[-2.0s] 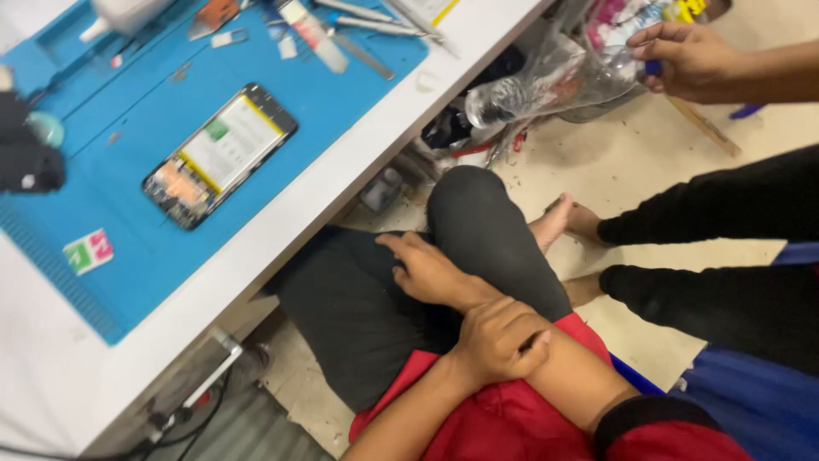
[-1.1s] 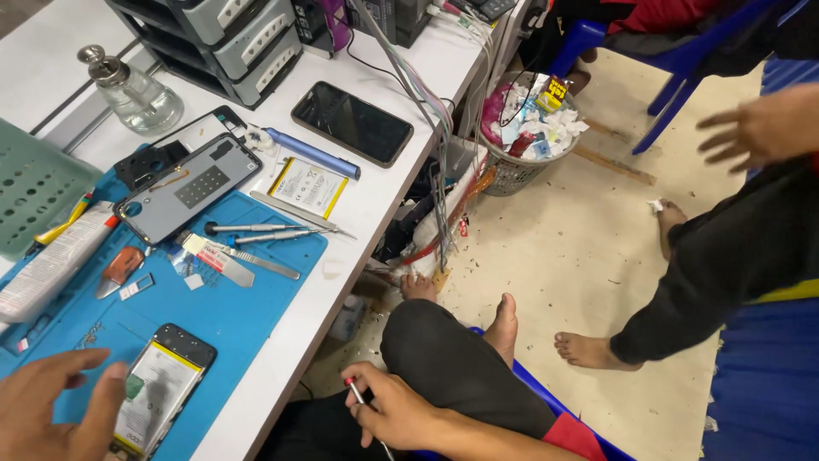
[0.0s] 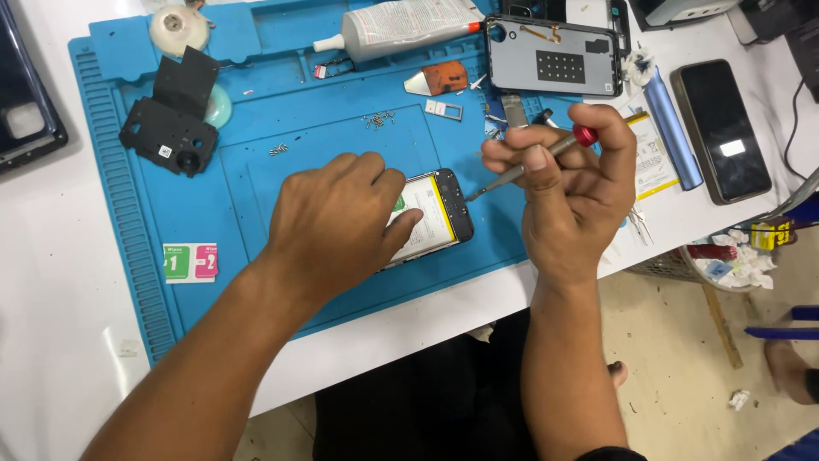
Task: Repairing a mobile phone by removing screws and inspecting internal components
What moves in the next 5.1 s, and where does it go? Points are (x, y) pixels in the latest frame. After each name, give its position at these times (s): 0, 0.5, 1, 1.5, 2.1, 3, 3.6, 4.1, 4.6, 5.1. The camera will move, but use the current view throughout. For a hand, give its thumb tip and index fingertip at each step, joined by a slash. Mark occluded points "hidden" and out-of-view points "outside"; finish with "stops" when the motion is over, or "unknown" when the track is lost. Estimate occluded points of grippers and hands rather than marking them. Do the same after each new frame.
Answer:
silver precision screwdriver with red cap: (531, 164) (546, 173) (554, 174) (540, 184) (553, 179) (559, 183) (554, 189) (551, 190) (569, 197) (566, 173)
left hand: (415, 214)/(386, 199) (414, 213)/(395, 197) (426, 219)/(417, 191) (446, 216)/(433, 228) (359, 138)/(368, 132) (363, 126)/(364, 114) (327, 127)/(328, 121) (364, 144)/(354, 131) (481, 216)/(491, 205) (455, 181)/(424, 204)
right hand: (537, 151)/(571, 114) (548, 161)/(583, 125) (561, 161)/(599, 130) (540, 175)/(581, 142) (547, 172)/(584, 145) (545, 180)/(564, 144) (545, 173)/(565, 140) (541, 179)/(575, 154) (584, 185)/(602, 173) (553, 173)/(652, 124)

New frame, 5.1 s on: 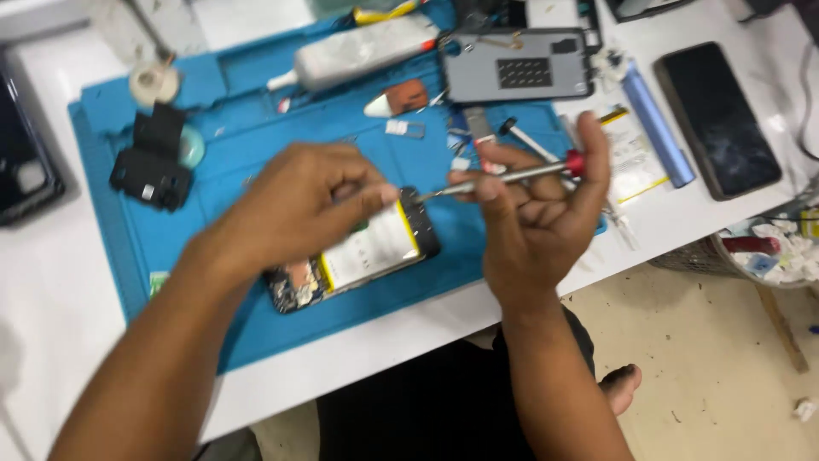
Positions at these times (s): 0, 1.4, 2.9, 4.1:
silver precision screwdriver with red cap: (502, 178) (429, 194) (442, 189) (448, 196)
left hand: (394, 194)/(372, 217) (382, 245)/(360, 225) (386, 245)/(368, 222) (395, 248)/(365, 229)
right hand: (487, 179)/(584, 122) (417, 197)/(440, 156) (433, 198)/(471, 141) (447, 202)/(474, 154)

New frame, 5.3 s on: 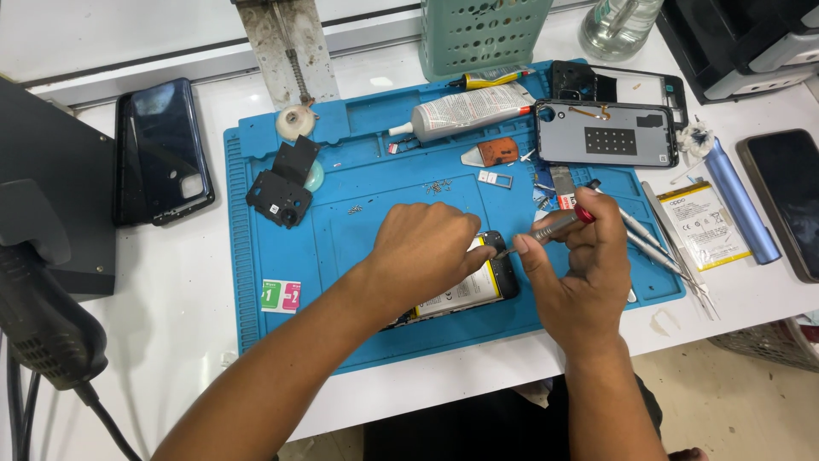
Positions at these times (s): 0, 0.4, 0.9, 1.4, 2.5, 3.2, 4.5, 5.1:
silver precision screwdriver with red cap: (544, 233) (548, 224) (557, 230) (562, 231) (562, 224) (545, 234) (551, 230) (554, 233)
left hand: (490, 252)/(454, 250) (482, 251)/(476, 255) (484, 251)/(458, 267) (490, 260)/(469, 267) (491, 279)/(475, 256) (488, 275)/(482, 256) (488, 278)/(477, 255) (484, 258)/(478, 246)
right hand: (523, 241)/(578, 196) (522, 234)/(576, 188) (541, 228)/(562, 184) (550, 232)/(580, 192) (543, 233)/(601, 188) (537, 240)/(557, 209) (539, 241)/(578, 195) (547, 240)/(573, 192)

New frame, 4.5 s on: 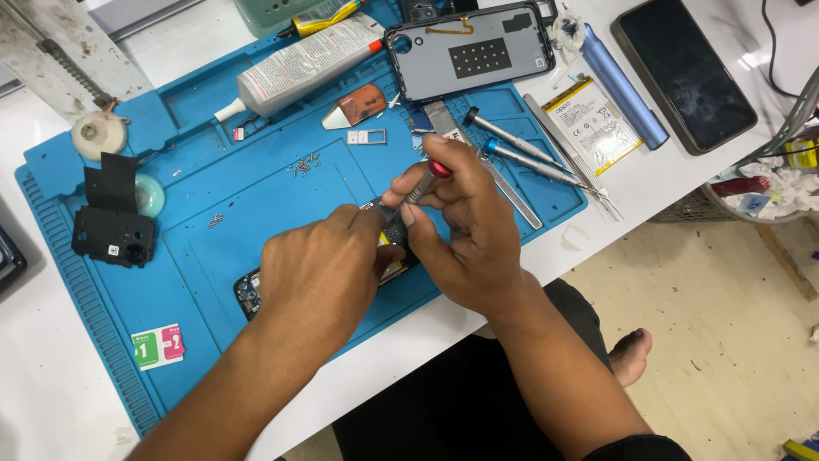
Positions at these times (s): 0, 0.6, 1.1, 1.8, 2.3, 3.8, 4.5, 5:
silver precision screwdriver with red cap: (415, 195) (418, 197) (432, 191) (427, 193) (428, 193) (465, 172) stops
left hand: (389, 254)/(371, 233) (375, 236)/(370, 222) (375, 225)/(356, 220) (380, 215)/(363, 206) (380, 211)/(368, 208) (237, 208)/(206, 229) (185, 229)/(202, 244) (205, 221)/(200, 236)
right hand: (409, 208)/(428, 148) (416, 206)/(423, 145) (422, 205)/(440, 138) (419, 204)/(436, 143) (418, 206)/(442, 144) (456, 176)/(525, 120) stops

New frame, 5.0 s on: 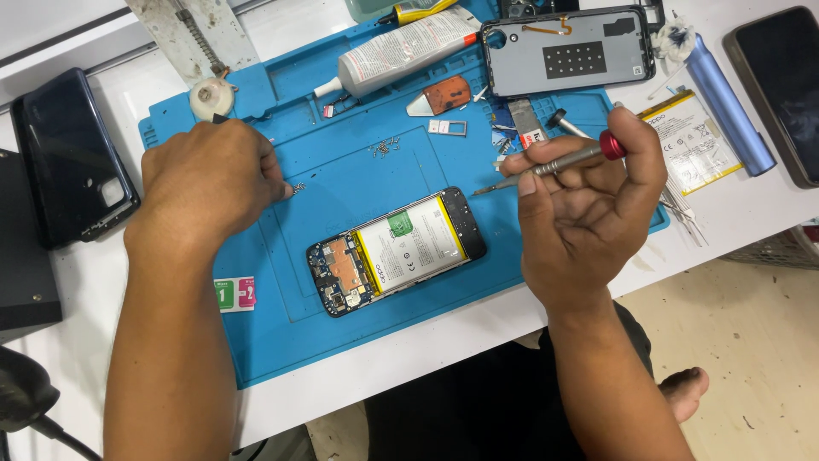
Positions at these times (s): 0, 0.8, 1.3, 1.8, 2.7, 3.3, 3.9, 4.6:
silver precision screwdriver with red cap: (548, 168) (545, 167) (544, 168) (517, 175) (490, 188) (499, 178) (497, 177) (507, 172)
left hand: (282, 188)/(276, 200) (287, 187)/(269, 194) (282, 186)/(269, 196) (413, 260)/(387, 207) (435, 257)/(434, 235) (415, 247)/(430, 236) (415, 246)/(416, 265) (440, 274)/(425, 243)
right hand: (534, 171)/(620, 118) (529, 171)/(613, 119) (531, 171)/(613, 116) (507, 181)/(575, 117) (476, 192)/(512, 151) (482, 189)/(528, 131) (479, 189)/(520, 132) (476, 188)/(522, 134)

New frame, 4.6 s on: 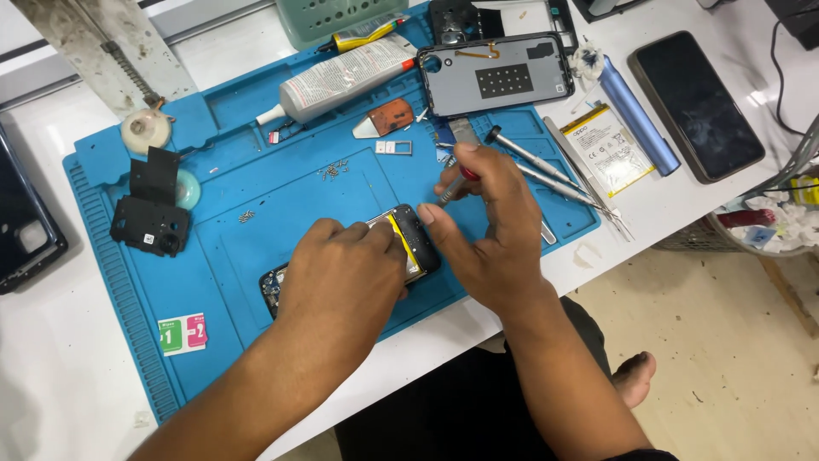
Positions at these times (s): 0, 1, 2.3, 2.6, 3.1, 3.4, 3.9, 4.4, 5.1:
silver precision screwdriver with red cap: (453, 190) (454, 196) (453, 200) (456, 199) (457, 198) (456, 199) (463, 195) (457, 209) (442, 220)
left hand: (402, 291)/(384, 261) (404, 281)/(398, 248) (417, 232)/(412, 225) (407, 242)/(406, 227) (407, 241)/(404, 229) (405, 240)/(405, 229) (414, 230)/(410, 223) (283, 241)/(304, 217) (187, 232)/(222, 240)
right hand: (426, 206)/(462, 153) (445, 202)/(457, 157) (457, 205)/(479, 149) (453, 201)/(488, 147) (448, 208)/(494, 146) (451, 207)/(496, 145) (462, 201)/(515, 141) (457, 214)/(494, 151) (436, 226)/(466, 179)

